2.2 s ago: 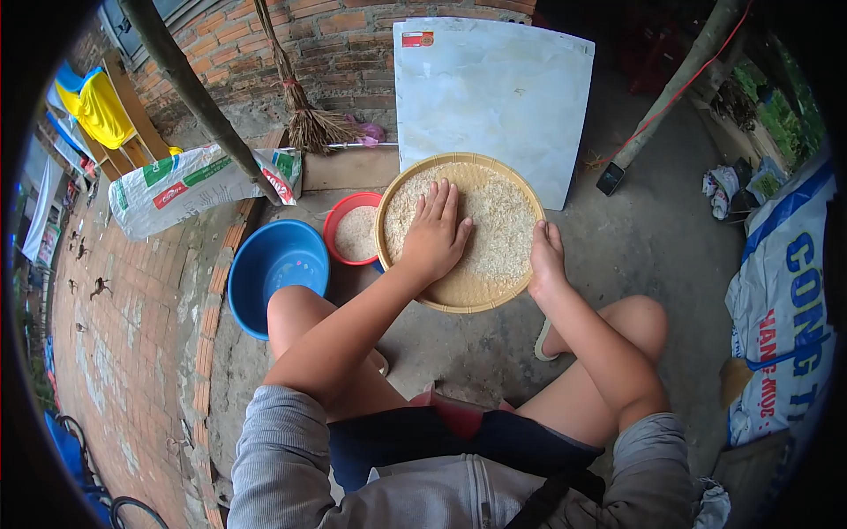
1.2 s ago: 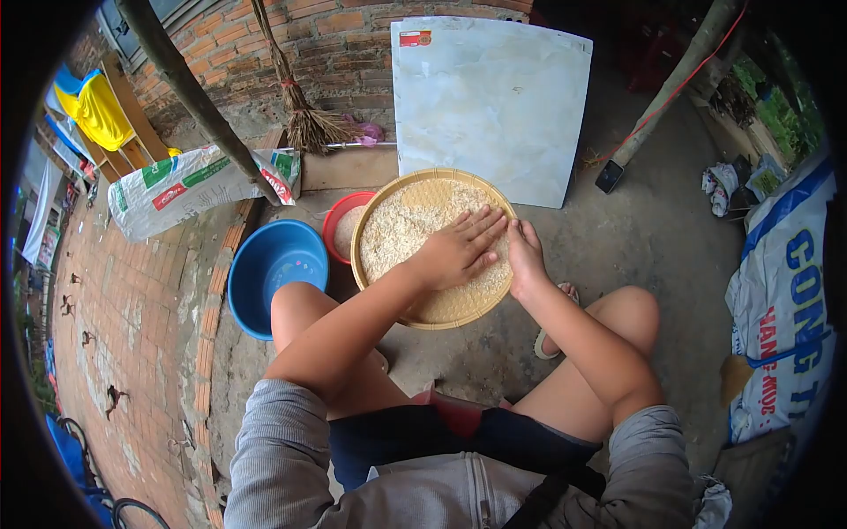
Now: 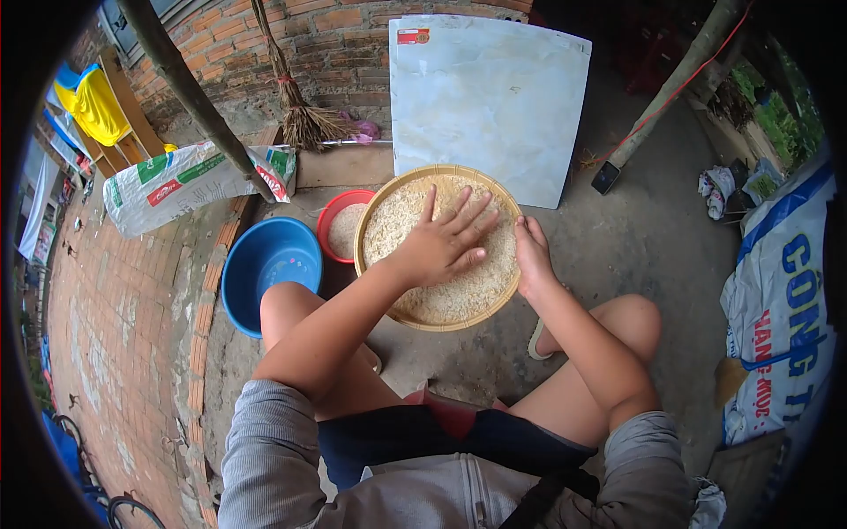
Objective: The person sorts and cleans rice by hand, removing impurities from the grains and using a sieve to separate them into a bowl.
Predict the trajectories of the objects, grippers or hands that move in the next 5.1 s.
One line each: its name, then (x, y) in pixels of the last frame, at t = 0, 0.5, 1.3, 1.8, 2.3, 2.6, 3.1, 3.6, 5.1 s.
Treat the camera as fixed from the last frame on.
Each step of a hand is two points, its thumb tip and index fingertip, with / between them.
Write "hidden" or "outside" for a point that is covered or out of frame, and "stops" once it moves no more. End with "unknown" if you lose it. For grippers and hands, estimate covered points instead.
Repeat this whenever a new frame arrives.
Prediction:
round woven sieve tray with rice: (441, 247) (477, 224) (464, 214) (463, 220) (444, 217) (446, 216) (469, 212) (465, 217) (450, 221)
left hand: (480, 252)/(492, 210) (409, 197)/(410, 187) (388, 195)/(395, 191) (387, 197)/(391, 192) (378, 191)/(384, 184) (380, 188)/(383, 182) (387, 198)/(387, 189) (380, 192)/(382, 189) (382, 179)/(374, 168)
right hand: (521, 218)/(508, 219) (551, 203)/(533, 208) (536, 200)/(529, 206) (538, 198)/(530, 202) (536, 202)/(533, 206) (539, 200)/(536, 206) (541, 189)/(536, 201) (545, 192)/(535, 201) (535, 203)/(522, 208)

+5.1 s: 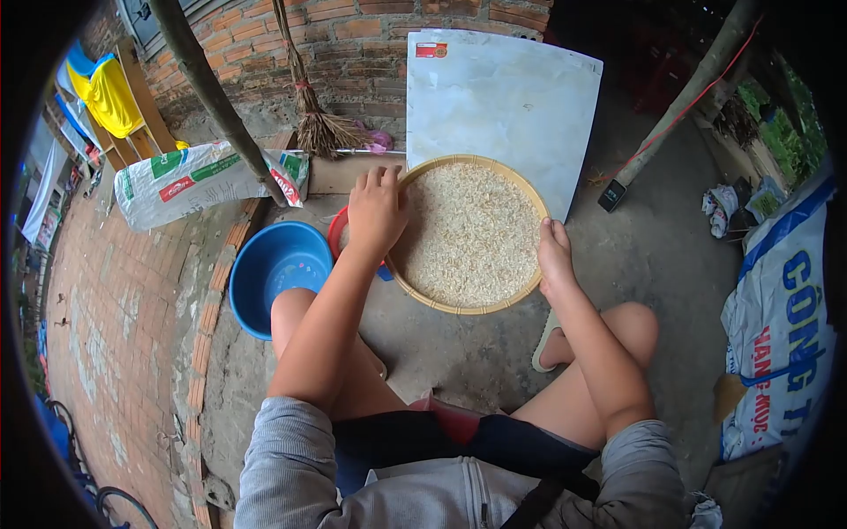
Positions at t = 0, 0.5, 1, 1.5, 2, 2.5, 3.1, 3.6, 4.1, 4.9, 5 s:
round woven sieve tray with rice: (466, 234) (437, 262) (445, 261) (457, 244) (450, 249) (460, 245) (468, 240) (475, 239) (472, 244) (478, 245) (489, 249)
left hand: (404, 190)/(396, 180) (449, 217)/(457, 203) (472, 253)/(478, 243) (475, 279)/(478, 269) (459, 266)/(466, 262) (452, 235)/(448, 231) (407, 187)/(400, 179) (408, 191)/(417, 195) (413, 200)/(417, 201) (416, 205)/(412, 209) (422, 213)/(418, 211)
right hand: (547, 219)/(534, 224) (515, 232)/(503, 240) (518, 236)/(508, 243) (528, 234)/(518, 238) (523, 234)/(513, 242) (537, 227)/(525, 233) (558, 220)/(541, 218) (554, 223)/(546, 226) (541, 236)/(545, 231) stops

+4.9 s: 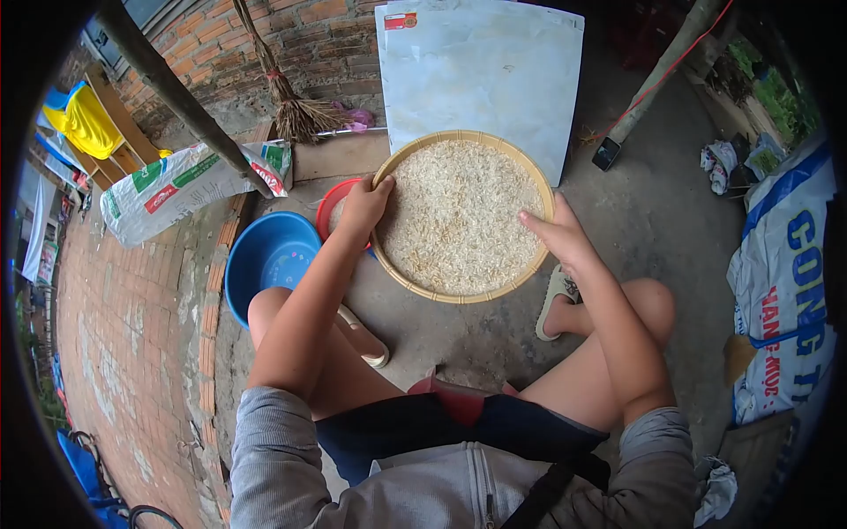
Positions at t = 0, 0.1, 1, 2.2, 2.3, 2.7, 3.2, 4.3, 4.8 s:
round woven sieve tray with rice: (462, 216) (474, 219) (488, 220) (478, 220) (479, 214) (486, 217) (461, 213) (456, 205) (471, 214)
left hand: (392, 181)/(390, 185) (398, 188)/(395, 187) (411, 197)/(411, 195) (423, 214)/(409, 195) (428, 212)/(410, 192) (435, 211)/(418, 196) (401, 178)/(399, 180) (383, 169)/(393, 177) (396, 179)/(404, 187)
right hand: (528, 204)/(533, 194) (534, 200)/(537, 193) (544, 193)/(548, 186) (528, 203)/(538, 195) (531, 200)/(540, 191) (539, 203)/(549, 190) (523, 217)/(538, 199) (545, 192)/(540, 191) (552, 197)/(546, 200)

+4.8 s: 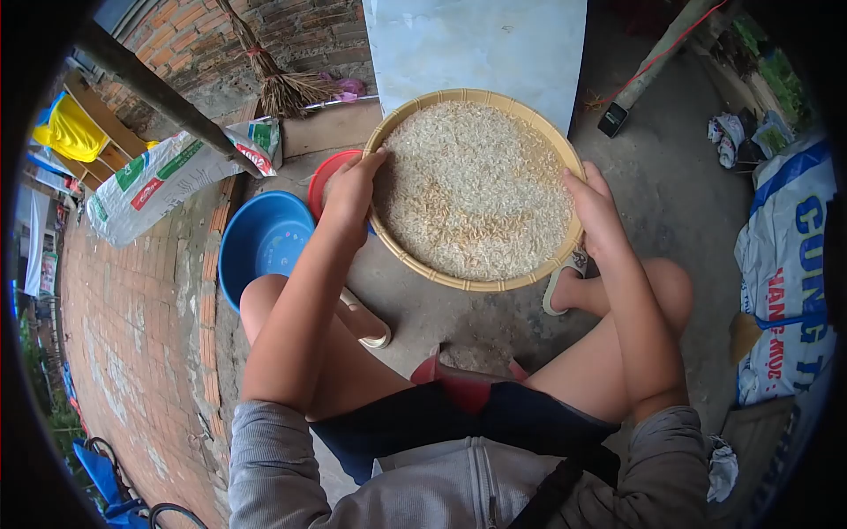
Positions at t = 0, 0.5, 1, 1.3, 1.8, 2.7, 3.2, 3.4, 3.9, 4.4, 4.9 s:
round woven sieve tray with rice: (474, 189) (513, 191) (517, 198) (530, 198) (465, 186) (454, 203) (450, 184) (453, 186) (430, 224) (456, 200) (462, 190)
left hand: (385, 152)/(396, 160) (436, 165)/(436, 168) (452, 160)/(453, 168) (457, 166)/(462, 172) (393, 155)/(401, 161) (378, 186)/(386, 192) (378, 167)/(371, 166) (390, 157)/(379, 138) (469, 226)/(475, 221) (449, 237)/(452, 232) (434, 231)/(443, 225)
right hand: (566, 169)/(559, 172) (587, 173)/(584, 179) (592, 197)/(590, 200) (603, 181)/(598, 183) (551, 180)/(552, 177) (529, 170)/(522, 172) (535, 165)/(527, 165) (533, 165)/(524, 166) (506, 179)/(497, 181) (530, 175)/(523, 175) (536, 173)/(531, 175)

